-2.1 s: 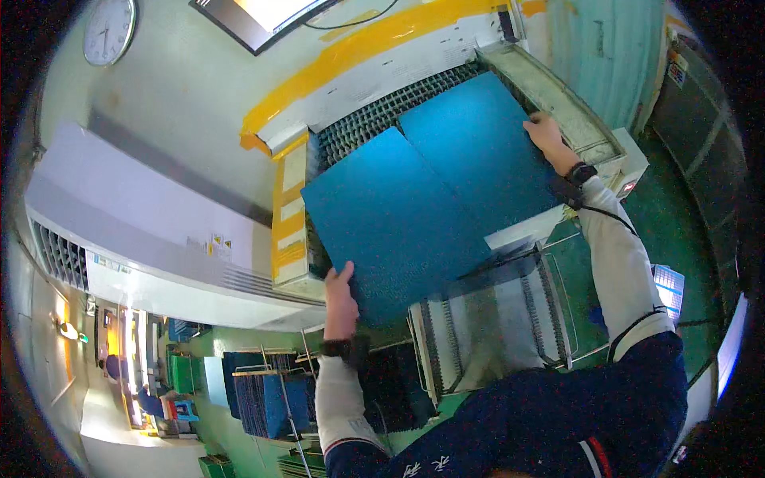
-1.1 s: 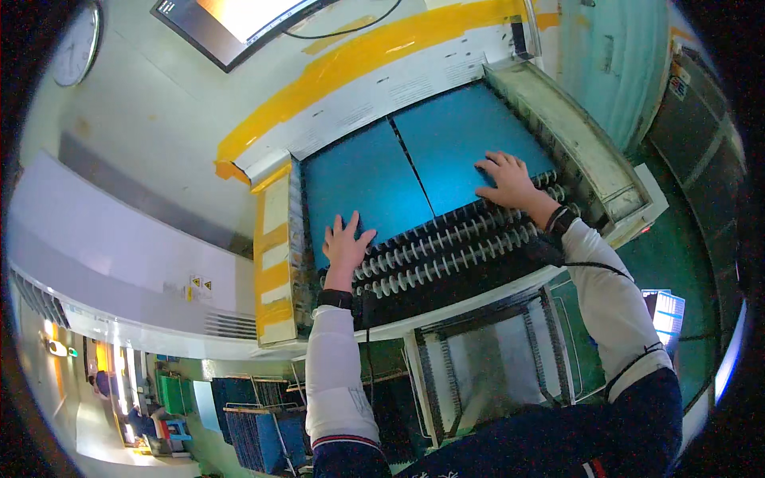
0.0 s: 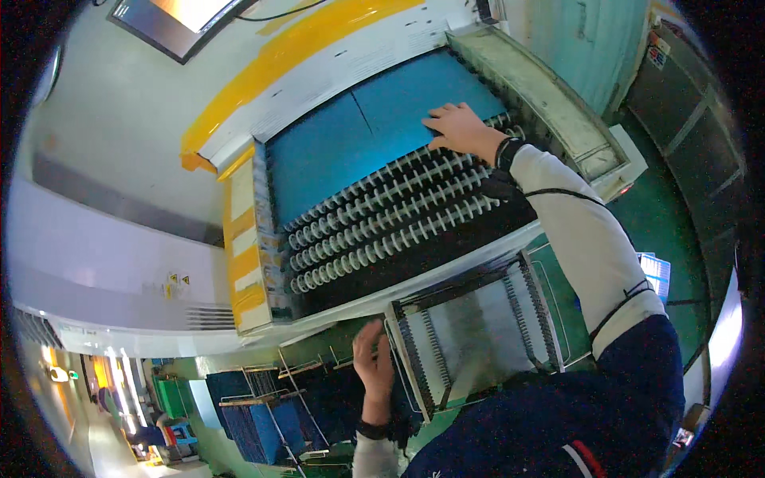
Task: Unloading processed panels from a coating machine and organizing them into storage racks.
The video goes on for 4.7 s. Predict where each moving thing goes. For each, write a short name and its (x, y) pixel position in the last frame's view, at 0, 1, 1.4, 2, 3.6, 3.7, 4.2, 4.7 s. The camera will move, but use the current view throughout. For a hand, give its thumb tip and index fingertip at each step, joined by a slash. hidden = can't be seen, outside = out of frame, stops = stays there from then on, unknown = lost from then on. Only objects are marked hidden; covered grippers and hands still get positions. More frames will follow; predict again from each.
blue coated panel: (457, 287) (457, 287) (457, 287) (452, 277) (406, 205) stops
left hand: (384, 339)/(379, 327) (421, 371)/(408, 363) (432, 391)/(402, 380) (424, 392)/(402, 376) (494, 395)/(484, 391) (516, 395)/(503, 396) (528, 393)/(516, 400) (528, 380)/(536, 388)
right hand: (435, 147)/(427, 122) (408, 143)/(412, 128) (460, 318)/(456, 303) (462, 294)/(468, 288) (506, 266)/(513, 276) (492, 270)/(504, 273) (475, 264)/(486, 264) (484, 255)/(483, 252)

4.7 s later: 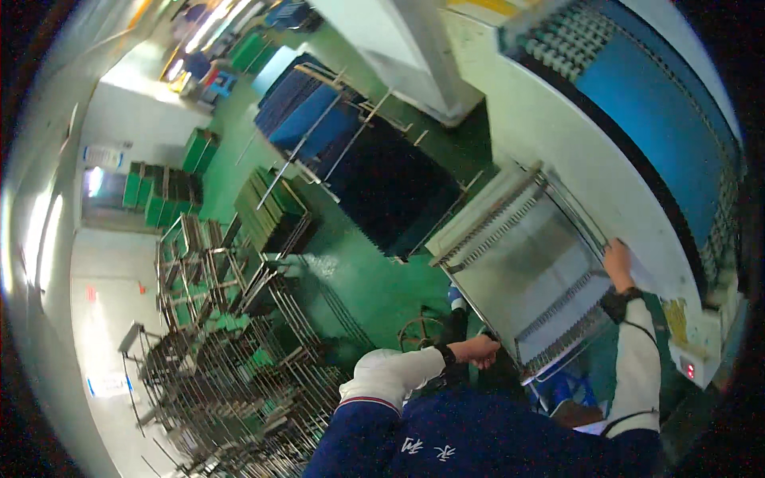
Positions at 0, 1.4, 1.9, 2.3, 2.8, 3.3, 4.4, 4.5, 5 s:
empty slotted metal rack: (530, 272) (432, 231) (299, 272) (253, 306) (250, 325) (268, 327) (234, 330) (231, 334) (234, 441)
left hand: (500, 346)/(492, 359) (348, 238)/(359, 247) (276, 337)/(287, 342) (267, 363)/(275, 363) (273, 365)/(278, 361) (288, 360)/(291, 355) (244, 373)/(248, 370) (241, 377)/(245, 374) outside
right hand: (610, 249)/(612, 246) (538, 250)/(540, 257) (335, 211)/(343, 213) (238, 256)/(242, 255) (229, 292)/(235, 289) (250, 292)/(255, 288) (216, 277)/(221, 279) (214, 278)/(219, 279) (213, 399)/(216, 398)

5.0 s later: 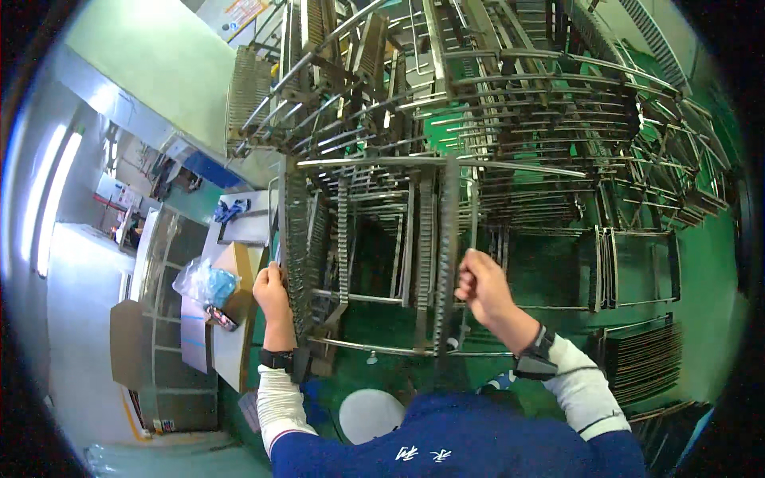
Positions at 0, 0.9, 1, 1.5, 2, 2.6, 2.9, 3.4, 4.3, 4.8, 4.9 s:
empty slotted metal rack: (373, 257) (354, 247) (364, 242) hidden hidden hidden hidden hidden hidden hidden hidden
metal rack full of dark blue panels: (503, 472) (503, 472) (503, 472) (503, 472) (503, 472) (503, 472) (503, 472) outside (490, 468) outside outside
left hand: (273, 262)/(282, 272) (311, 222)/(301, 216) (345, 218)/(337, 210) (561, 326)/(562, 320) (554, 439)/(548, 434) (556, 443)/(548, 438) (541, 437)/(531, 430) (517, 430)/(523, 425) (510, 389)/(510, 390) (525, 412)/(528, 410) (521, 425)/(525, 421)
right hand: (472, 251)/(469, 265) (389, 247)/(394, 251) (394, 250)/(399, 251) (530, 406)/(528, 407) outside outside outside outside outside outside outside

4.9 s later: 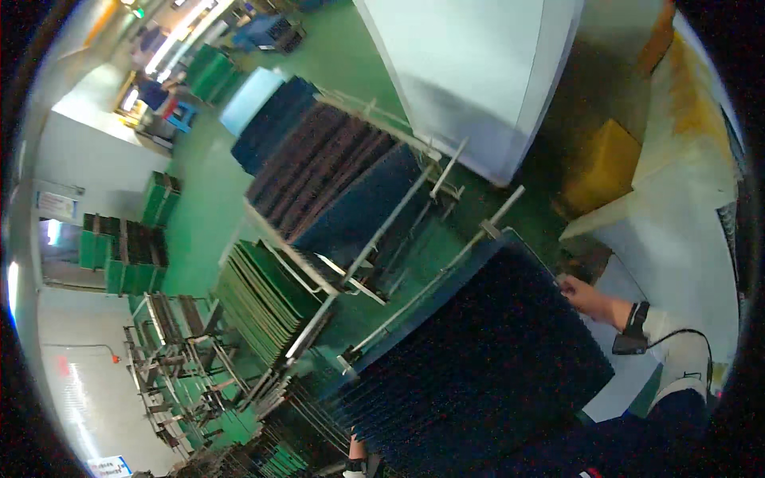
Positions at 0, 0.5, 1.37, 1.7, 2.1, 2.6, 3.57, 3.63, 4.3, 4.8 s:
metal rack full of dark blue panels: (478, 358) (511, 408) (634, 403) (641, 385) (654, 375) stops
left hand: (368, 430)/(368, 419) (369, 364)/(386, 376) (614, 283)/(598, 299) (606, 273)/(592, 279) (582, 334)/(572, 336) (522, 385)/(518, 382) (457, 382)/(456, 378) (460, 382)/(459, 379) (446, 377)/(445, 375) (508, 372)/(504, 369)
right hand: (556, 298)/(558, 289) (602, 382)/(597, 376) (631, 435)/(621, 427) (643, 421)/(637, 416) (656, 442)/(655, 435) (616, 453)/(630, 437) (595, 465)/(621, 450) (597, 464)/(621, 450) (610, 432)/(612, 430) unknown

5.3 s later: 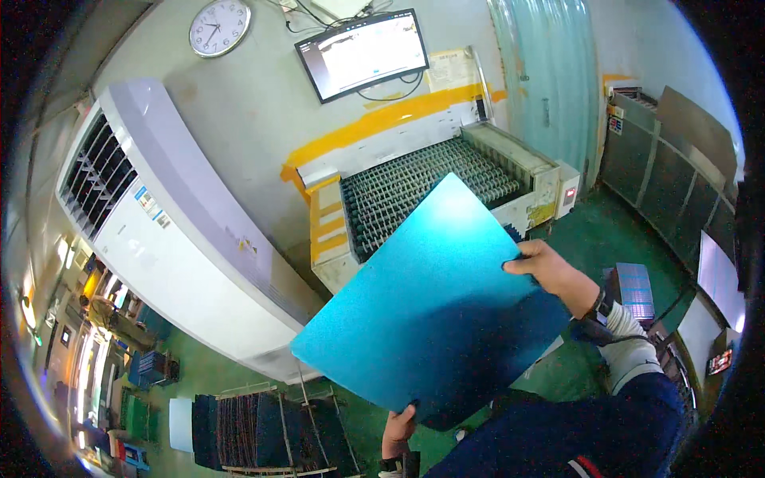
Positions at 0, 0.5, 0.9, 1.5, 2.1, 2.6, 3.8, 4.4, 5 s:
blue coated panel: (436, 305) (432, 281) (440, 197) (432, 172) (422, 165) stops
blue coated panel: hidden (376, 364) (372, 358) (377, 347) (407, 314) (452, 266) (455, 224) (452, 218) (452, 216)
left hand: (411, 406)/(410, 392) (390, 405)/(390, 395) (377, 430)/(384, 422) (420, 432)/(392, 427) (417, 393)/(400, 393) (425, 325)/(422, 326) (430, 441)/(433, 442) (442, 431)/(442, 431) (447, 439)/(448, 437)
right hand: (507, 268)/(499, 263) (486, 226)/(479, 230) (480, 206)/(479, 208) (441, 197)/(445, 199) (429, 196)/(431, 187) (481, 197)/(474, 203) (495, 237)/(495, 245) (487, 238)/(486, 246) (488, 234)/(486, 241)

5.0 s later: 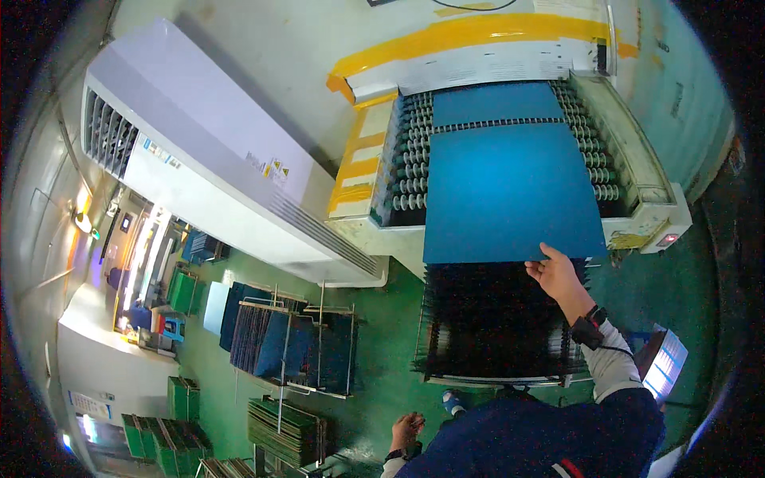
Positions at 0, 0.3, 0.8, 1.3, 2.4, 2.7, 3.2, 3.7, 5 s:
blue coated panel: (512, 194) (510, 194) (510, 181) (482, 161) stops
metal rack of copper-edged blue panels: (269, 343) (269, 343) (269, 343) (269, 343) (269, 343) (262, 346) (263, 346) (265, 367) (267, 358)
left hand: (411, 416)/(414, 413) (423, 423)/(421, 418) (419, 421)/(423, 421) (390, 417)/(393, 416) (263, 402)/(268, 400) (262, 394)/(269, 393) (257, 386)/(264, 387) (236, 355)/(241, 364) (242, 359)/(242, 353)
right hand: (544, 244)/(539, 248) (550, 238)/(544, 240) (552, 225)/(544, 231) (513, 239)/(506, 243) (294, 301)/(297, 304) (277, 301)/(283, 298) (272, 304)/(280, 304) (300, 382)/(308, 391) (291, 394)/(293, 400)

